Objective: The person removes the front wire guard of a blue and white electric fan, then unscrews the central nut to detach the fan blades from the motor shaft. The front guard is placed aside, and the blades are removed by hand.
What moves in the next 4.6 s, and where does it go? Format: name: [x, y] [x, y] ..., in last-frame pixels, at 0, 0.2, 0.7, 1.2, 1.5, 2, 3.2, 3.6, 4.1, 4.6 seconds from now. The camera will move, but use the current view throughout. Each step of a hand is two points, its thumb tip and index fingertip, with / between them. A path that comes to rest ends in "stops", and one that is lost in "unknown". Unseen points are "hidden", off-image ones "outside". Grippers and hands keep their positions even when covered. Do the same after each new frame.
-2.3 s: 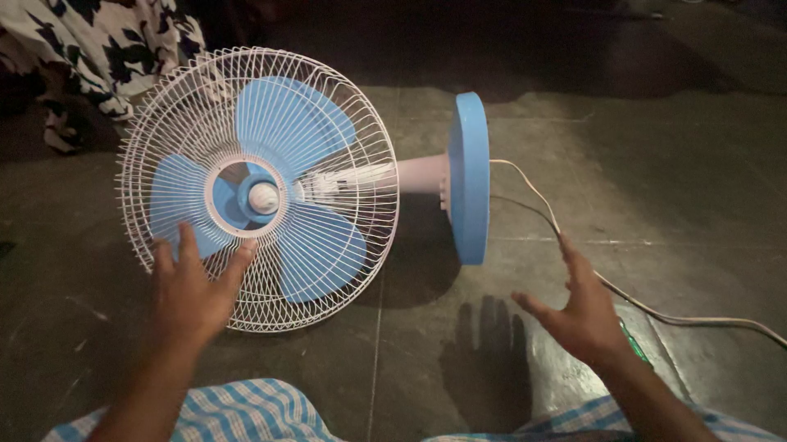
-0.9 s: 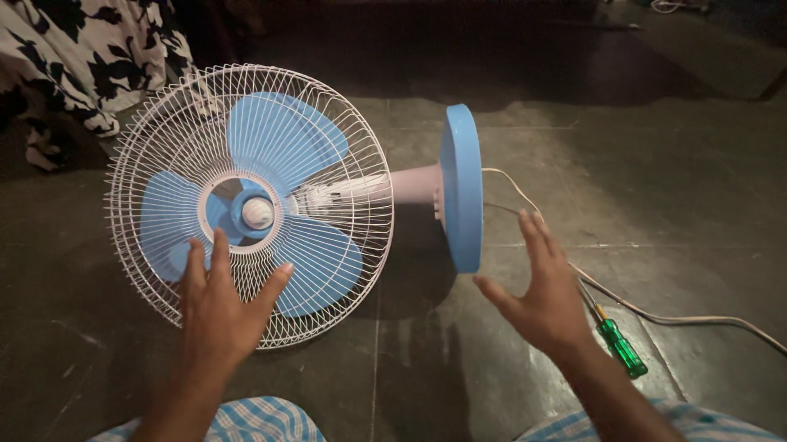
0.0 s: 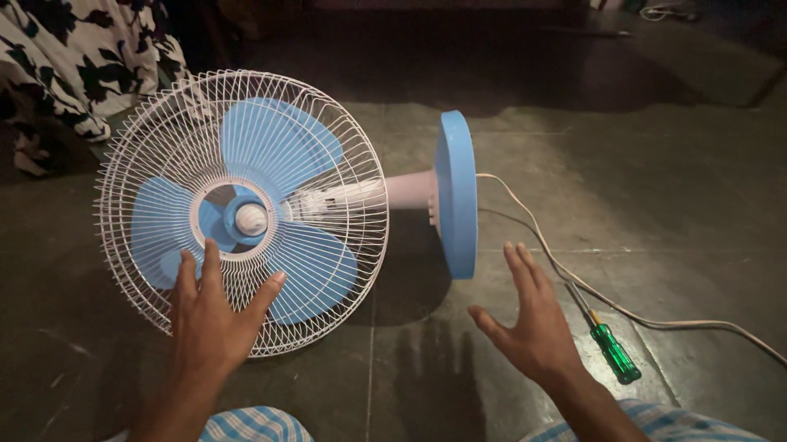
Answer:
blue and white electric fan: [293, 211] [293, 211] [293, 211] [293, 211] [297, 210] [299, 213] [332, 210] [344, 210] [347, 215] [332, 216]
left hand: [282, 281]/[206, 242] [284, 282]/[207, 242] [244, 259]/[155, 239] [171, 250]/[148, 269] [154, 252]/[171, 275] [153, 253]/[172, 267] [190, 278]/[197, 278] [191, 286]/[207, 284] [199, 286]/[197, 282] [161, 243]/[121, 236]
right hand: [473, 313]/[511, 240] [470, 317]/[504, 239] [438, 305]/[476, 229] [421, 220]/[418, 148] [394, 228]/[408, 186] [409, 217]/[410, 193] [439, 231]/[442, 200] [445, 233]/[447, 200] [445, 246]/[445, 212] [399, 198]/[430, 128]

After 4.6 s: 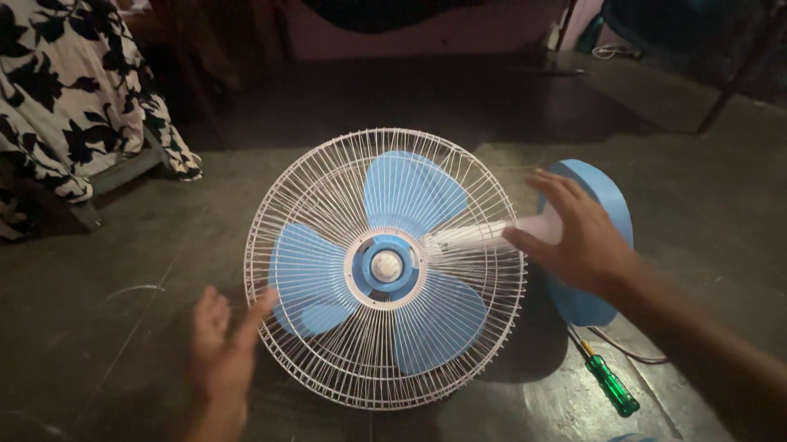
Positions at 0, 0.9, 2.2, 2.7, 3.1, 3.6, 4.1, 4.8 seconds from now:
left hand: [269, 297]/[209, 292] [329, 321]/[322, 309] [321, 308]/[298, 305] [320, 304]/[315, 301] [316, 301]/[294, 316] [317, 303]/[268, 336] [316, 305]/[307, 320] [320, 311]/[322, 334]
right hand: [506, 237]/[529, 175] [453, 221]/[497, 174] [463, 208]/[519, 172] [473, 156]/[475, 168] [462, 172]/[472, 155] [440, 177]/[462, 141] [441, 183]/[463, 141] [443, 185]/[480, 145]

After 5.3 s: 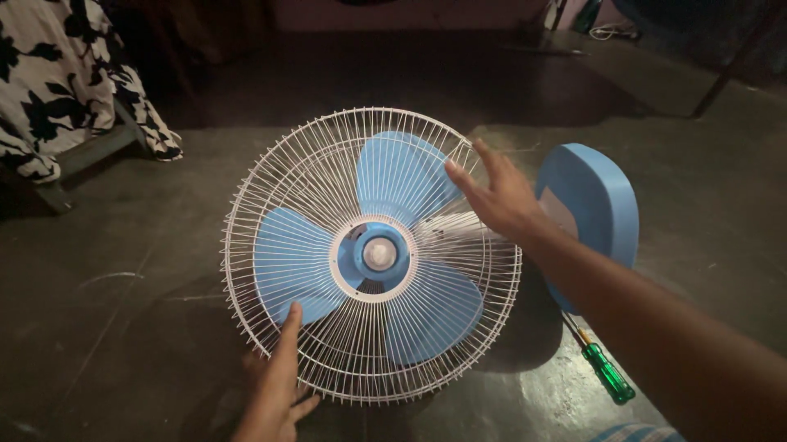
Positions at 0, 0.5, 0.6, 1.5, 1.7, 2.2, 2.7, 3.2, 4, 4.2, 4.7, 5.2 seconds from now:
green-handled screwdriver: [598, 360] [598, 360] [598, 360] [598, 360] [598, 360] [598, 360] [598, 360] [598, 360] [548, 382] [553, 327] [525, 237] [523, 248]
left hand: [299, 309]/[269, 338] [294, 315]/[297, 337] [296, 312]/[295, 343] [303, 309]/[267, 331] [302, 313]/[280, 327] [301, 304]/[272, 320] [308, 298]/[214, 307] [398, 347]/[333, 272] [398, 348]/[330, 271] [395, 341]/[323, 272] [335, 303]/[245, 289] [332, 303]/[242, 303]
right hand: [448, 170]/[480, 143] [458, 176]/[485, 149] [454, 177]/[480, 147] [457, 180]/[488, 157] [463, 187]/[495, 166] [457, 179]/[485, 163] [467, 175]/[489, 173] [620, 265]/[633, 258] [552, 390]/[560, 391] [548, 347]/[547, 344] [518, 238]/[516, 206] [520, 258]/[517, 239]

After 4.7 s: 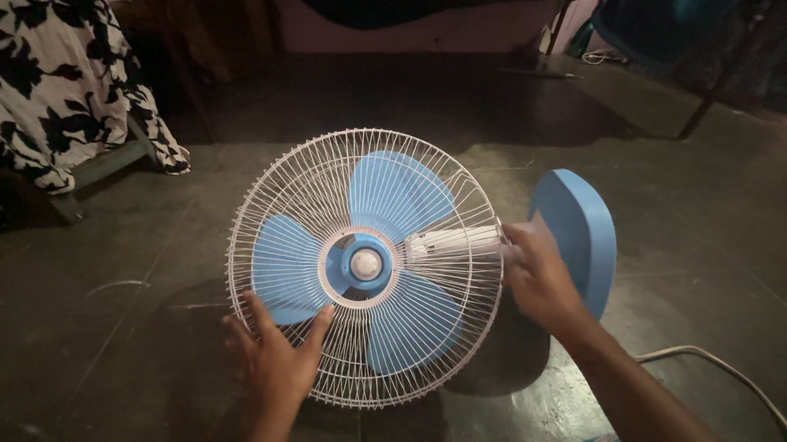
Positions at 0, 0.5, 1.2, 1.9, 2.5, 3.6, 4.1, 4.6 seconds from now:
green-handled screwdriver: [510, 249] [510, 261] [509, 286] [661, 405] [645, 358] [621, 372] stops
left hand: [329, 309]/[243, 294] [326, 309]/[239, 307] [322, 310]/[237, 311] [320, 312]/[232, 319] [317, 313]/[231, 321] [302, 310]/[224, 319] [280, 308]/[204, 326] [252, 301]/[203, 328]
right hand: [507, 251]/[505, 220] [509, 271]/[507, 252] [506, 290]/[502, 268] [629, 385]/[625, 374] [629, 366]/[646, 359] [655, 355]/[663, 339] [502, 327]/[504, 286] [452, 288]/[505, 236]

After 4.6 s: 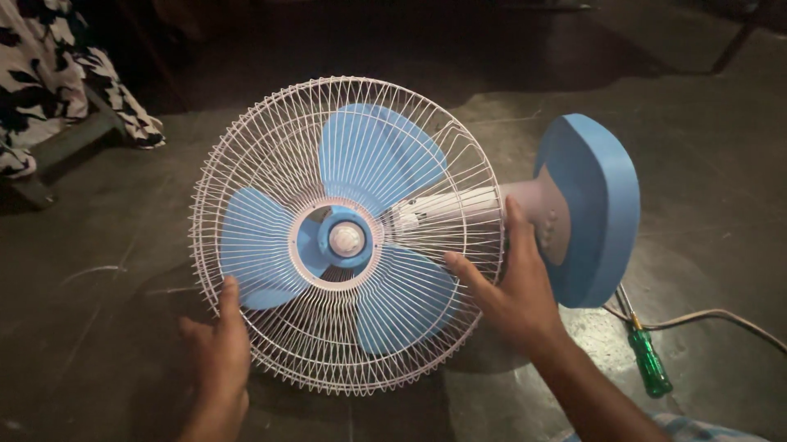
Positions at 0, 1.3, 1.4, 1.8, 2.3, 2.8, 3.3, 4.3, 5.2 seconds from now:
white front wire guard: [338, 242] [294, 243] [278, 246] [198, 276] [81, 299] outside outside [27, 356] [27, 356]
left hand: [231, 282]/[184, 313] [144, 274]/[177, 277] [129, 277]/[155, 284] [25, 317]/[68, 321] outside outside outside outside outside
right hand: [449, 258]/[509, 196] [439, 258]/[473, 201] [437, 263]/[460, 208] [385, 289]/[406, 237] [293, 275]/[325, 226] [152, 314]/[173, 244] [166, 373]/[140, 364] [175, 434]/[164, 369] [276, 430]/[274, 382]

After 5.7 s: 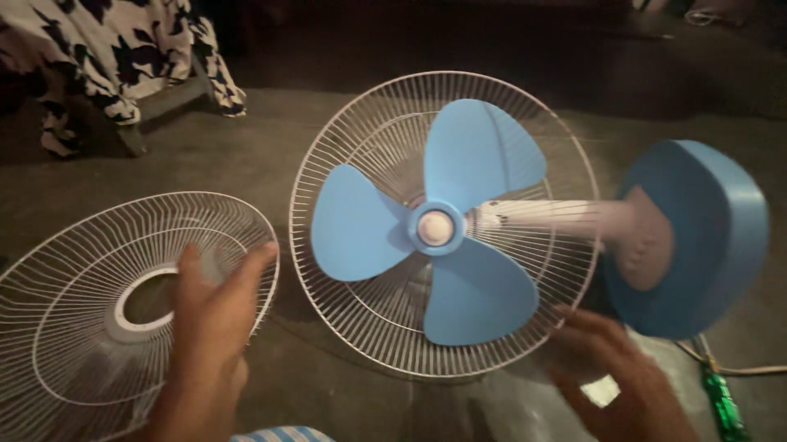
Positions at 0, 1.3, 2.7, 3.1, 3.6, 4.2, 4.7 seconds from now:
blue and white electric fan: [510, 227] [480, 230] [496, 228] [503, 227] stops
left hand: [273, 238]/[199, 233] [329, 311]/[297, 296] [305, 274]/[290, 256] [325, 270]/[289, 240] [332, 279]/[305, 248] [336, 283]/[310, 250] [340, 287]/[310, 245]
right hand: [551, 380]/[549, 330] [643, 295]/[668, 289] [673, 274]/[760, 268] [507, 297]/[537, 261] [473, 284]/[500, 241] [433, 235]/[464, 244] [433, 237]/[454, 246]

